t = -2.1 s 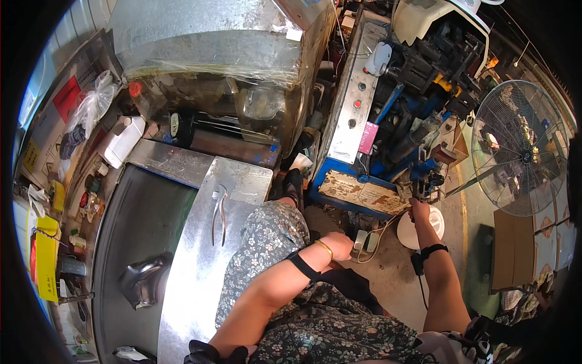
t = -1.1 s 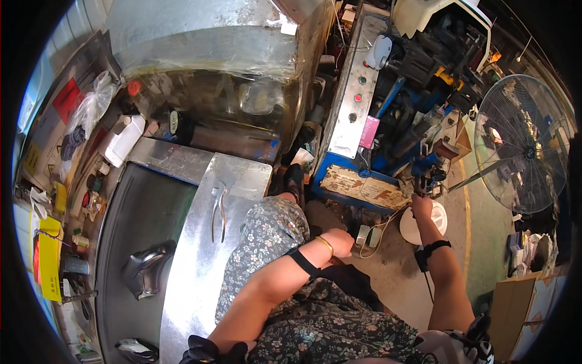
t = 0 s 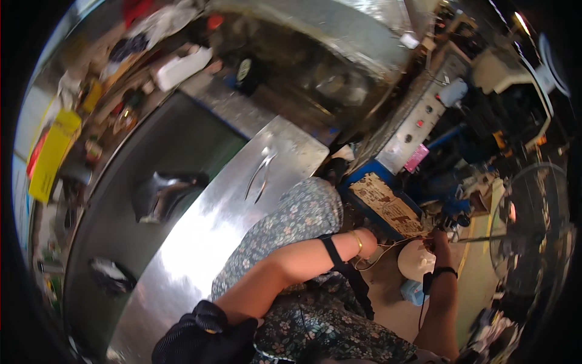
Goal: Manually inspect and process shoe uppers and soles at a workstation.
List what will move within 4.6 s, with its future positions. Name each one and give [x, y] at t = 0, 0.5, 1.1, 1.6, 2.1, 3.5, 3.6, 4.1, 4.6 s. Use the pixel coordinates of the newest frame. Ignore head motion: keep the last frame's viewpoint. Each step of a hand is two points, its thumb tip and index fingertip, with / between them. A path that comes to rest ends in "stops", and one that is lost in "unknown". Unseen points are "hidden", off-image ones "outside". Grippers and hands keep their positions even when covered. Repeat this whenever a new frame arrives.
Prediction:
black leather shoe on a last with white insole: [166, 195] [166, 195] [177, 180] [160, 176] [363, 279] [352, 256] [355, 255] [359, 251] [354, 261]
left hand: [370, 262]/[368, 252] [379, 231]/[388, 213] [188, 179]/[190, 159] [151, 179]/[137, 155] [294, 291]/[317, 278] [334, 237]/[330, 205] [332, 236]/[330, 204] [336, 230]/[332, 199] [347, 230]/[344, 200]
right hand: [438, 234]/[433, 239] [430, 235]/[429, 241] [430, 230]/[426, 237] [427, 231]/[438, 231] [351, 200]/[349, 188] [340, 245]/[333, 230] [336, 247]/[337, 231] [331, 245]/[351, 229] [333, 264]/[344, 234]

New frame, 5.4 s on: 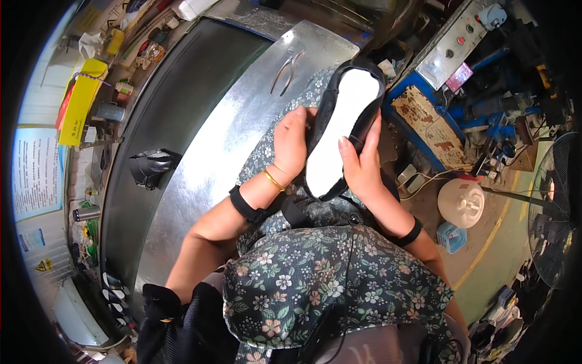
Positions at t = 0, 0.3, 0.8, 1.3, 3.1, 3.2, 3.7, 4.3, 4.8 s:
black leather shoe on a last with white insole: [343, 129] [331, 148] [338, 163] [350, 160] outside stops
black leather shoe on a last with white insole: [153, 167] [153, 167] [153, 167] [153, 167] [308, 88] [355, 114] [361, 148] [353, 122] [346, 126]
left hand: [299, 109]/[311, 105] [307, 68]/[338, 72] [342, 102]/[351, 86] [373, 134]/[371, 86] [274, 162]/[254, 105] [320, 150]/[306, 91] [342, 82]/[356, 90] [358, 99]/[351, 72] [356, 103]/[345, 74]
right hand: [340, 142]/[375, 110] [327, 172]/[362, 122] [347, 96]/[339, 89] [383, 116]/[369, 80] [367, 47]/[363, 32] [378, 92]/[376, 64] [347, 147]/[350, 109] [402, 124]/[378, 119] [373, 121]/[376, 102]

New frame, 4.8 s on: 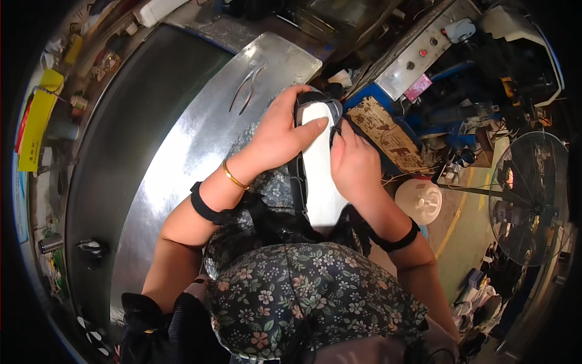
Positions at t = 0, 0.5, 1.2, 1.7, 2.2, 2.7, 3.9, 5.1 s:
black leather shoe on a last with white insole: [320, 159] [305, 156] [303, 176] [311, 175] [378, 192] [352, 149] [291, 8] [291, 8]
left hand: [323, 124]/[310, 92] [294, 113]/[281, 101] [290, 99]/[315, 98] [330, 134]/[329, 106] [384, 232]/[408, 189] [290, 140]/[285, 123] [355, 194]/[371, 180] [354, 174]/[357, 164]
right hand: [338, 140]/[342, 121] [317, 161]/[330, 134] [320, 186]/[330, 154] [337, 124]/[323, 111] [416, 171]/[389, 138] [410, 171]/[389, 153] [429, 172]/[439, 174] [438, 162]/[434, 167]

